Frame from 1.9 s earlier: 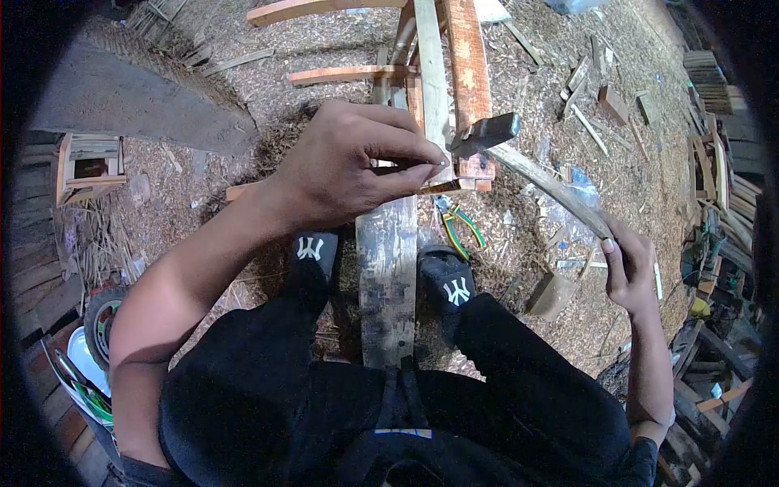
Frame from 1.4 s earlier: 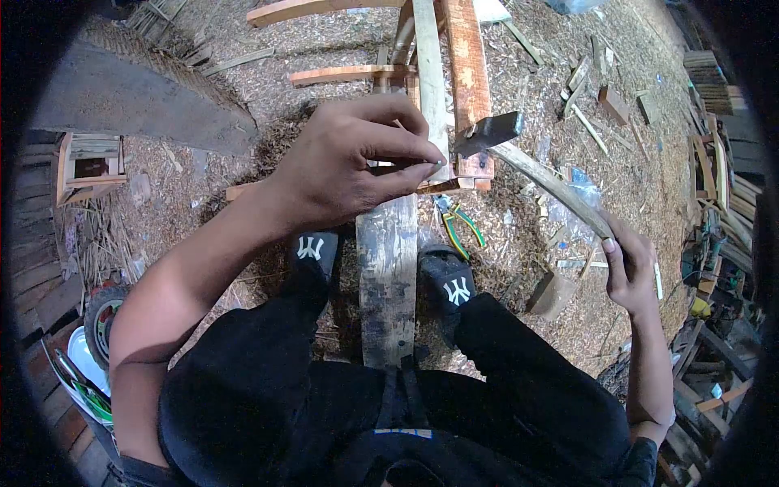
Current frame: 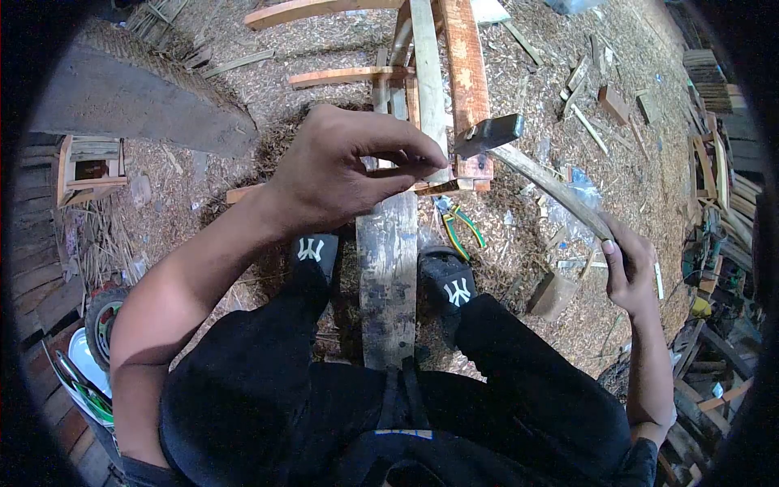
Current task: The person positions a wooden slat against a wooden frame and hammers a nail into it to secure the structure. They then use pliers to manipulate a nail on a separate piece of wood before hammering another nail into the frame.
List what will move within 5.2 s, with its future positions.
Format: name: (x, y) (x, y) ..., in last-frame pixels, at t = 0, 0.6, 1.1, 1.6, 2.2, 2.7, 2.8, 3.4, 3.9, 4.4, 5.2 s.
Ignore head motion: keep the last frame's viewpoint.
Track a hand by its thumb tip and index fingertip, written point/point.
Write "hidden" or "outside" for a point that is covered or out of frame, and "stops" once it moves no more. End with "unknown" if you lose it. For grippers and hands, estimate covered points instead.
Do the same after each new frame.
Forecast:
hammer with wooden handle: (532, 172) (532, 171) (532, 172) (532, 172) (534, 172) (531, 170) (531, 170) (533, 169) (545, 176) (544, 179) (541, 193)
left hand: (413, 178)/(434, 160) (409, 182)/(434, 163) (415, 185)/(434, 163) (419, 186)/(434, 165) (421, 185)/(445, 132) (417, 182)/(430, 139) (418, 180)/(432, 139) (423, 180)/(437, 137) (422, 181)/(436, 140) (428, 186)/(435, 136) (428, 182)/(444, 138)
right hand: (607, 240)/(601, 213) (605, 240)/(599, 213) (606, 240)/(598, 215) (605, 241)/(599, 217) (603, 244)/(597, 221) (601, 241)/(595, 216) (600, 242)/(595, 217) (599, 243)/(594, 219) (611, 253)/(603, 226) (631, 254)/(624, 221) (632, 257)/(628, 219)

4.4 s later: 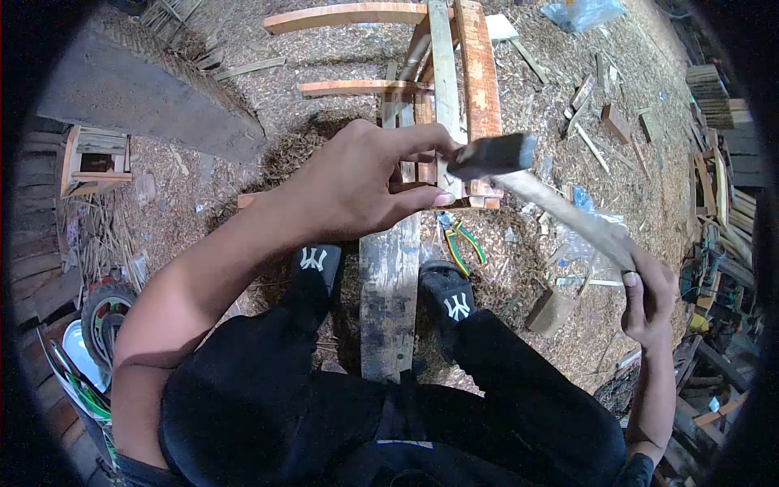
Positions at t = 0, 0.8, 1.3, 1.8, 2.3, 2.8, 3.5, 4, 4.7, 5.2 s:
hammer with wooden handle: (547, 198) (543, 212) (535, 211) (541, 211) (564, 224) (566, 225) (539, 204) (535, 171) (545, 168) (535, 190)
wooden frame with legs: (431, 96) (432, 96) (432, 98) (432, 98) (432, 98) (433, 98) (429, 96) (413, 95) (428, 93) (434, 93)
left hand: (436, 203)/(444, 153) (435, 199)/(453, 156) (431, 196)/(454, 155) (438, 201)/(458, 157) (436, 200)/(458, 159) (438, 202)/(457, 160) (415, 184)/(445, 137) (423, 168)/(435, 119) (417, 180)/(436, 138) (420, 184)/(441, 143)
right hand: (629, 272)/(623, 240) (630, 275)/(627, 238) (626, 272)/(624, 235) (629, 274)/(627, 235) (627, 275)/(627, 236) (624, 272)/(621, 235) (624, 266)/(621, 229) (618, 252)/(611, 217) (624, 253)/(619, 219) (625, 259)/(622, 225)

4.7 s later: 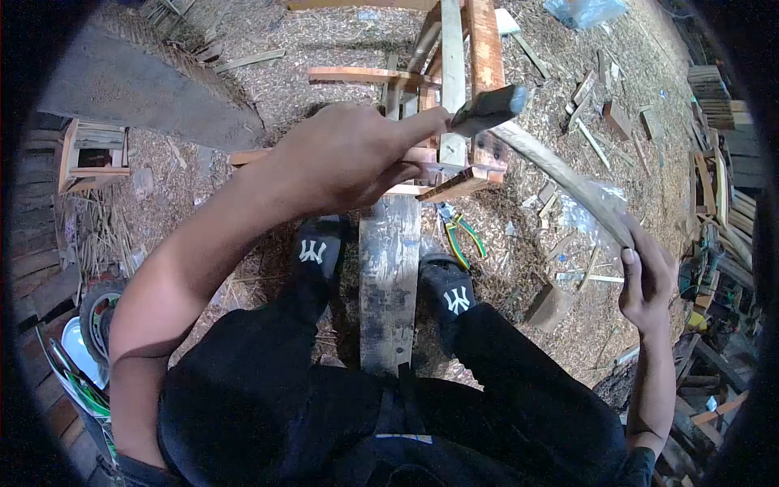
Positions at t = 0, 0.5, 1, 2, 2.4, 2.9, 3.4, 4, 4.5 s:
hammer with wooden handle: (548, 162) (538, 184) (569, 190) (535, 201) (602, 195) (546, 186) (581, 170) (624, 175) (626, 179)
left hand: (419, 171)/(439, 129) (422, 175)/(444, 134) (422, 176)/(446, 138) (421, 177)/(446, 136) (425, 177)/(453, 136) (417, 176)/(456, 129) (423, 174)/(453, 137) (421, 171)/(475, 118) (419, 177)/(446, 137)
right hand: (626, 249)/(621, 214) (627, 254)/(624, 220) (629, 257)/(626, 225) (622, 265)/(619, 235) (632, 265)/(633, 236) (618, 258)/(616, 226) (631, 258)/(630, 227) (632, 258)/(633, 226) (629, 257)/(626, 230)

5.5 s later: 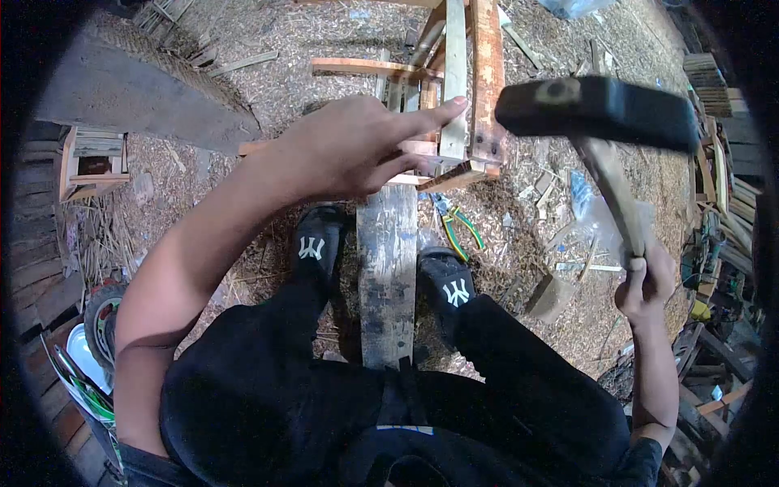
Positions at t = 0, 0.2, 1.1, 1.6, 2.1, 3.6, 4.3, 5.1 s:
hammer with wooden handle: (609, 177) (578, 176) (523, 191) (580, 156) (554, 190) (531, 195) stops
wooden frame with legs: (433, 78) (435, 78) (437, 76) (415, 78) (397, 80) (410, 63) (397, 116) (399, 116)
left hand: (421, 163)/(455, 114) (419, 163)/(454, 120) (411, 156)/(457, 116) (432, 110)/(415, 71) (430, 42)/(419, 66) (352, 128)/(360, 124) (343, 180)/(344, 174) (360, 177)/(358, 172)
right hand: (621, 248)/(619, 216) (620, 246)/(617, 217) (609, 252)/(604, 222) (602, 240)/(597, 221) (576, 236)/(568, 235) (479, 92)/(485, 86) (441, 176)/(456, 137) (453, 174)/(465, 136)

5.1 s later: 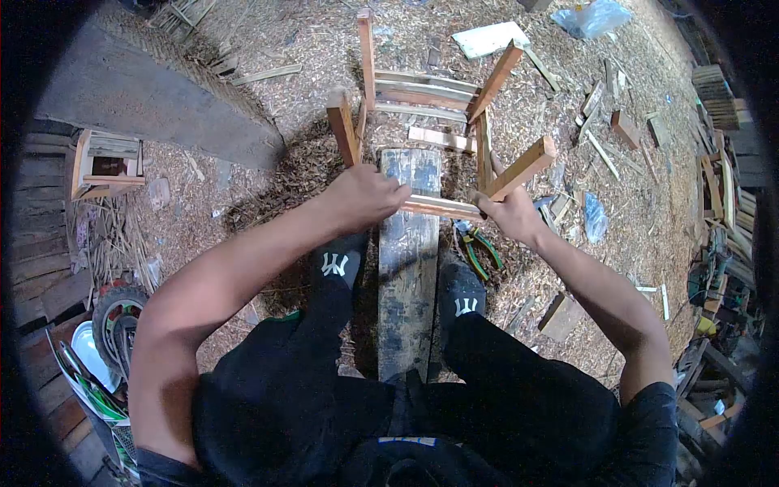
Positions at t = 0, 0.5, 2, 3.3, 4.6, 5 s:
wooden frame with legs: (426, 140) (428, 136) (426, 136) (441, 141) (485, 128) (522, 149)
left hand: (387, 199)/(385, 194) (354, 198)/(348, 170) (356, 196)/(362, 158) (348, 160)/(350, 137) (405, 98)/(400, 82) (454, 110)/(454, 89)
right hand: (476, 199)/(488, 161) (484, 215)/(486, 194) (485, 215)/(490, 195) (498, 189)/(498, 179) (563, 137)/(555, 138) (637, 165)/(588, 139)

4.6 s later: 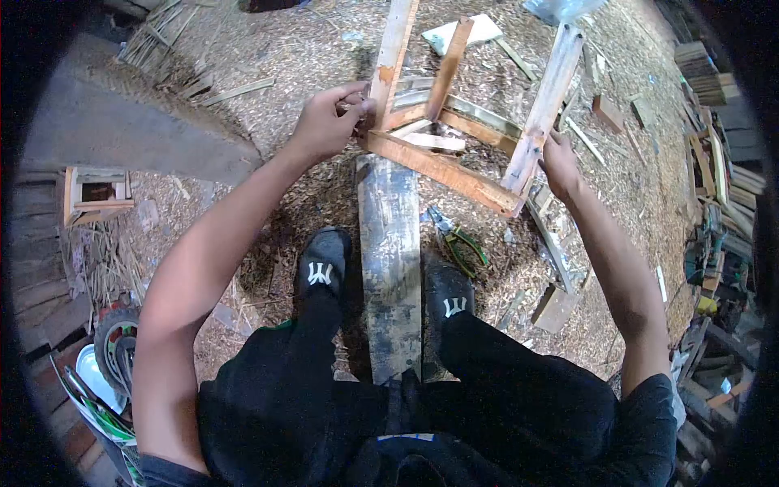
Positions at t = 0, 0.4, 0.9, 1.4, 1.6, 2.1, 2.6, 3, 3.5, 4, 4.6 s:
wooden frame with legs: (456, 125) (492, 143) (499, 131) (484, 100) (487, 95) (481, 90) (486, 87) stops
short thin wooden strip: (587, 141) (587, 141) (587, 141) (587, 141) (587, 141) (579, 130) (583, 140) (588, 140) (595, 137) (606, 149) (602, 144)
left hand: (370, 104)/(366, 88) (419, 111)/(418, 90) (435, 100)/(427, 83) (419, 63)/(416, 64) (420, 55)/(420, 57) (412, 41)/(417, 46) (422, 36)/(429, 43) (423, 37)/(430, 44) (420, 35)/(429, 44) (419, 36)/(426, 43) (426, 39)/(429, 44)
right hand: (540, 127)/(533, 128) (616, 149)/(563, 127) (565, 131)/(553, 130) (595, 139)/(586, 144) (592, 149)/(592, 151) (582, 142)/(585, 134) (588, 149)/(588, 152) (592, 146)/(594, 157) (598, 146)/(594, 158) (615, 140)/(593, 146) (599, 140)/(580, 140)

